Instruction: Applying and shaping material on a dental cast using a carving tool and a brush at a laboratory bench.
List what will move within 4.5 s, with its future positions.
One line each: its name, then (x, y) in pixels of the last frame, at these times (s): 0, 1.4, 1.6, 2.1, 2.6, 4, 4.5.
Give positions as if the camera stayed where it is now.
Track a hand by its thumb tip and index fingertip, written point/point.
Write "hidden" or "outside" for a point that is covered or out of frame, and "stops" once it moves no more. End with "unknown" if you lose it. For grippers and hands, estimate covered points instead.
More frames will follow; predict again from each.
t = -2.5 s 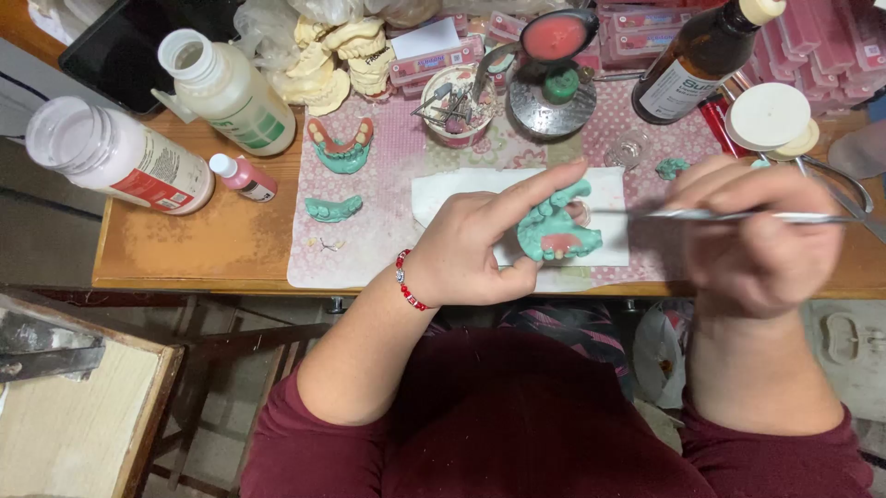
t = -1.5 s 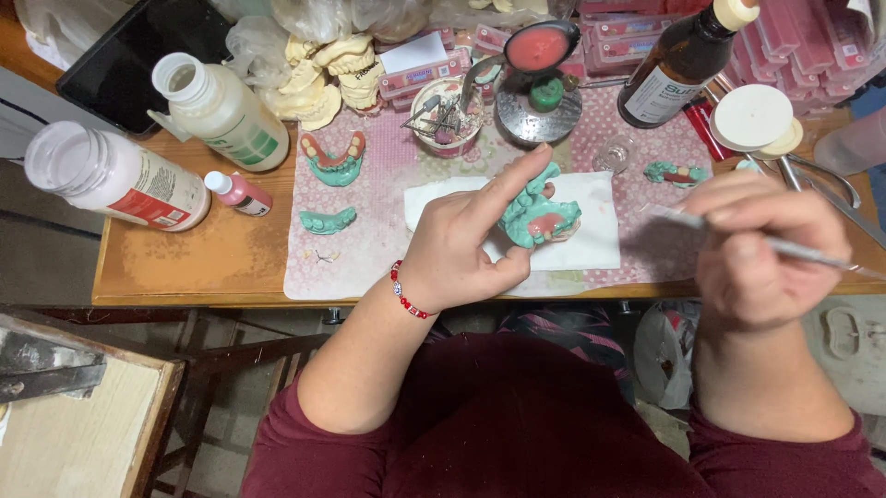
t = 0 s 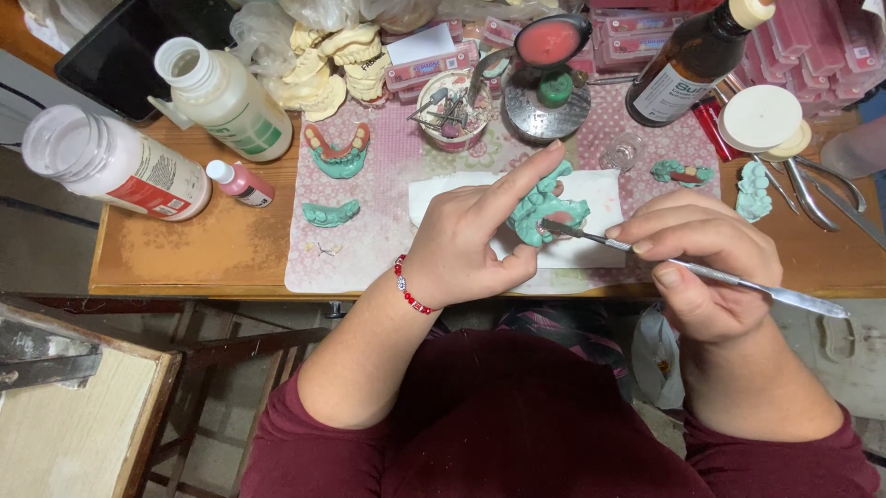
double-ended metal carving spatula: (692, 268) (664, 171) (662, 170) (726, 228) (649, 224) (628, 226) (640, 228)
right hand: (660, 266)/(643, 252) (646, 189)/(641, 156) (642, 186)/(640, 163) (671, 288)/(684, 279) (616, 284)/(625, 263) (599, 281)/(609, 273) (604, 283)/(614, 275)

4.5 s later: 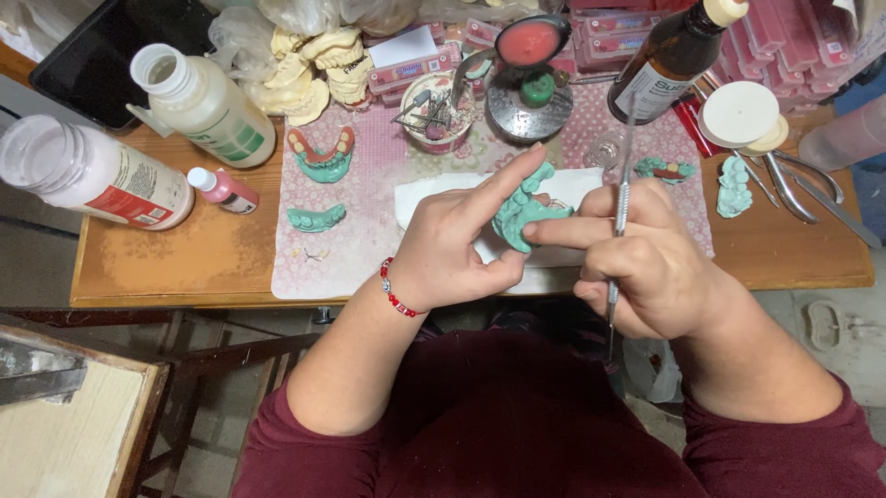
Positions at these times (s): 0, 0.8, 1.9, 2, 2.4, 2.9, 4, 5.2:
green dental cast with pink acrylic patch and two teeth: (523, 214) (526, 219) (510, 210) (504, 212) (512, 217) (518, 219) (537, 294) (518, 230)
double-ended metal carving spatula: (620, 228) (674, 239) (723, 247) (704, 236) (695, 232) (704, 227) (654, 199) (718, 168)
left hand: (511, 250)/(536, 157) (502, 253)/(533, 166) (529, 250)/(487, 170) (533, 254)/(482, 166) (535, 254)/(529, 163) (538, 242)/(541, 162) (531, 337)/(575, 266) (542, 278)/(540, 163)
right hand: (587, 284)/(597, 275) (634, 280)/(635, 270) (741, 261)/(730, 244) (729, 257)/(711, 240) (712, 239)/(692, 225) (696, 223)/(694, 208) (623, 195)/(611, 205) (686, 160)/(673, 160)

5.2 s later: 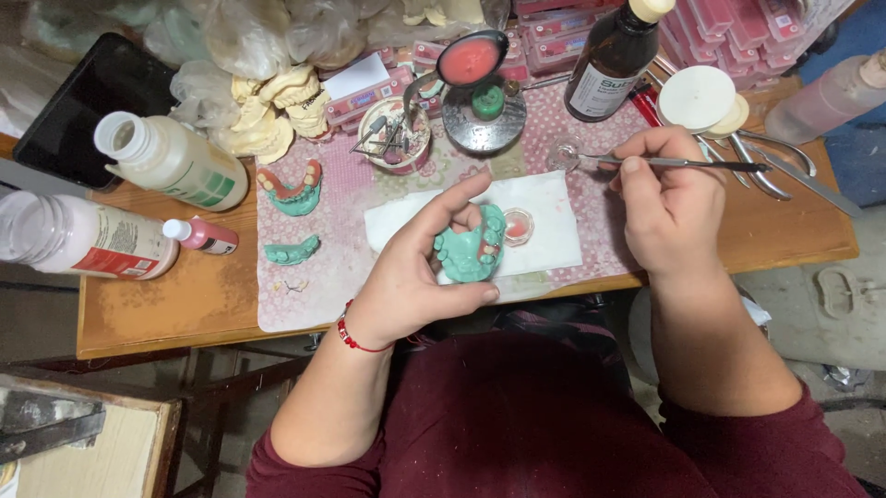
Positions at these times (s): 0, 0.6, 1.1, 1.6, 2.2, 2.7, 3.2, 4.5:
green dental cast with pink acrylic patch and two teeth: (469, 248) (469, 268) (465, 279) (467, 278) (468, 274) (467, 274) (462, 273) (460, 293)
double-ended metal carving spatula: (664, 162) (621, 270) (578, 275) (581, 276) (599, 292) (617, 289) (604, 305) (644, 304)
left hand: (497, 292)/(483, 179) (492, 321)/(489, 210) (493, 331)/(480, 220) (493, 328)/(480, 220) (500, 325)/(480, 221) (498, 323)/(473, 217) (500, 316)/(468, 216) (484, 333)/(474, 251)
right hand: (633, 157)/(622, 158) (647, 283)/(620, 270) (598, 282)/(581, 274) (596, 286)/(581, 277) (604, 306)/(597, 298) (616, 309)/(615, 295) (601, 314)/(590, 301) (617, 305)/(603, 302)

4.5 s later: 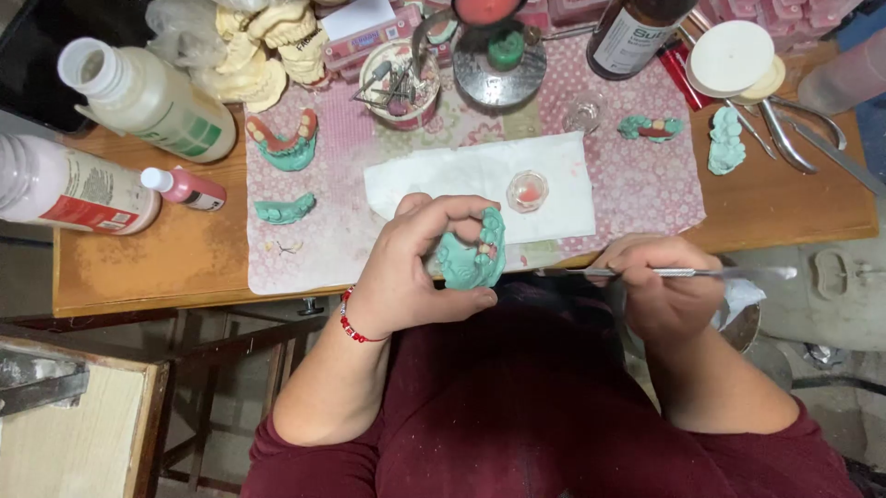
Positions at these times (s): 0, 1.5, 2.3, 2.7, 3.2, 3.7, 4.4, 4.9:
green dental cast with pink acrylic patch and two teeth: (469, 256) (513, 259) (495, 187) (485, 186) (483, 196) (484, 206) stops
double-ended metal carving spatula: (664, 273) (653, 235) (632, 92) (649, 91) (681, 180) (614, 232) stops
left hand: (492, 299)/(487, 211) (525, 306)/(538, 217) (528, 235)/(509, 131) (517, 234)/(498, 132) (510, 248)/(500, 138) (519, 253)/(503, 145) (515, 256)/(502, 147) (513, 258)/(501, 147)
right hand: (637, 273)/(618, 271) (625, 223)/(611, 217) (632, 136)/(615, 118) (639, 129)/(632, 127) (614, 215)/(653, 218) (552, 297)/(583, 275) (557, 287)/(589, 269) (552, 284)/(583, 268)

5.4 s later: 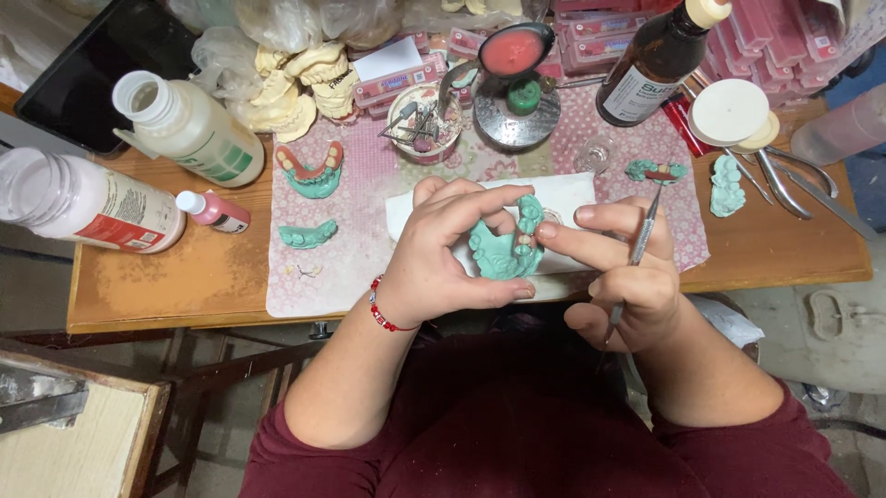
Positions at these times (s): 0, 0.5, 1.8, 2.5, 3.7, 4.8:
double-ended metal carving spatula: (631, 268) (624, 275) (733, 163) (755, 235) (672, 244) (679, 260)
left hand: (532, 291)/(526, 192) (533, 289)/(525, 191) (530, 278)/(523, 185) (535, 282)/(532, 190) (534, 294)/(539, 200) (536, 295)/(541, 202)
right hand: (574, 315)/(597, 301) (569, 327)/(591, 301) (684, 135)/(670, 135) (683, 218)/(665, 203) (638, 252)/(615, 243) (648, 262)/(618, 252)

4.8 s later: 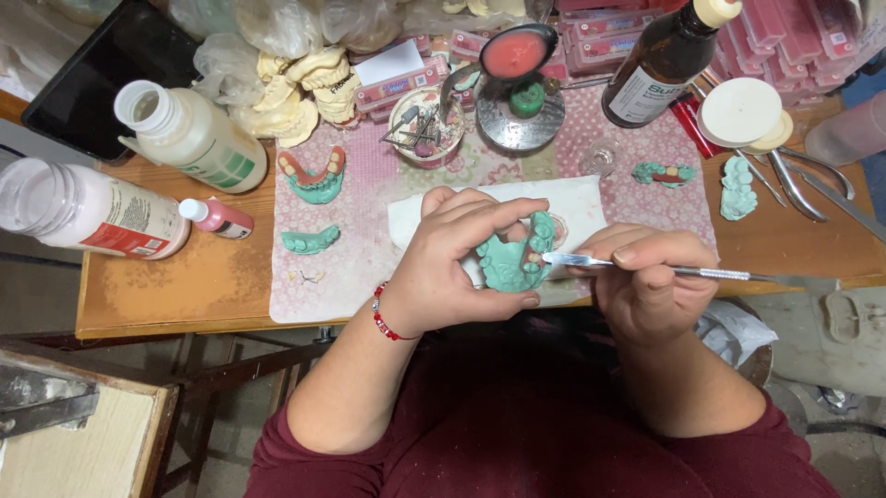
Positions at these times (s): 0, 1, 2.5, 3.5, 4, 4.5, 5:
double-ended metal carving spatula: (685, 271) (670, 268) (650, 249) (660, 254) (677, 270) (682, 289) (686, 305)
right hand: (653, 273)/(623, 262) (643, 275)/(611, 256) (638, 257)/(608, 248) (650, 258)/(616, 250) (649, 273)/(621, 257) (647, 292)/(620, 270) (644, 298)/(624, 279)

